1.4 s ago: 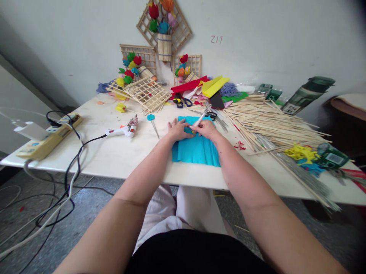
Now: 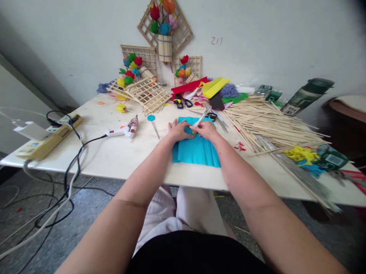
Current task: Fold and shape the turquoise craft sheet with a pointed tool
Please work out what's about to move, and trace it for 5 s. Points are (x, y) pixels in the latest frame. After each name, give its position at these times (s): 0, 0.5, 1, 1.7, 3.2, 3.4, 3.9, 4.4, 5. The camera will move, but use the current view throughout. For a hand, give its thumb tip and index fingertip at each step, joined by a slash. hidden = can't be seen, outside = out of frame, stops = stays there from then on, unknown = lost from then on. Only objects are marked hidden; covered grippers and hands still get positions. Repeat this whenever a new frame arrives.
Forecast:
turquoise crepe paper sheet: (196, 145) (196, 145) (196, 145) (196, 145) (196, 145) (196, 145) (196, 145) (196, 140) (197, 137)
small yellow template piece: (194, 132) (195, 131) (194, 131) (194, 132) (194, 132) (190, 127) (180, 122) (181, 129) hidden
left hand: (195, 137)/(190, 128) (195, 136)/(190, 129) (195, 136)/(192, 133) (194, 137)/(192, 131) (195, 134)/(191, 133) (190, 129)/(187, 128) (182, 124)/(178, 124) (185, 133)/(180, 130) (185, 130)/(184, 127)
right hand: (190, 126)/(192, 128) (191, 123)/(193, 126) (192, 122)/(193, 126) (192, 124)/(193, 127) (198, 122)/(197, 123) (198, 121)/(196, 122) (198, 120)/(198, 119) (195, 121)/(194, 119) (197, 119)/(196, 117)

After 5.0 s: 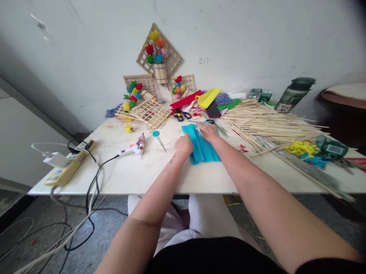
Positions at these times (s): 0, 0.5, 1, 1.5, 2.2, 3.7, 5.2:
white pen: (200, 130) (197, 129) (198, 124) (194, 142) (193, 150) (200, 141) (200, 140)
left hand: (188, 140)/(187, 138) (181, 136)/(182, 136) (180, 138)/(181, 138) (179, 140)/(180, 139) (178, 140)/(179, 139) (183, 140)/(183, 143) (185, 140)/(184, 139)
right hand: (198, 128)/(196, 127) (197, 128)/(196, 126) (197, 126)/(196, 124) (190, 138)/(186, 136) (186, 144)/(184, 142) (189, 139)/(188, 138) (190, 139)/(188, 138)

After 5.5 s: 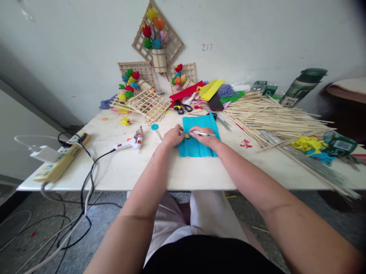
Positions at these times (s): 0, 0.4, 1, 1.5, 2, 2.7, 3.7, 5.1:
white pen: (202, 134) (202, 134) (202, 135) (202, 134) (202, 134) (202, 135) (199, 121) (193, 124)
right hand: (190, 133)/(189, 132) (191, 133)/(189, 132) (190, 134)/(188, 132) (190, 133)/(189, 132) (190, 133)/(189, 132) (191, 134)/(189, 132) (188, 125)/(189, 128) (182, 130)/(187, 132)

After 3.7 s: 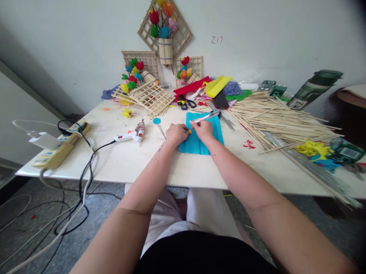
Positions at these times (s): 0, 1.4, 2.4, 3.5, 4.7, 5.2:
white pen: (202, 118) (196, 120) stops
right hand: (191, 122)/(192, 124) (184, 126)/(189, 128) stops

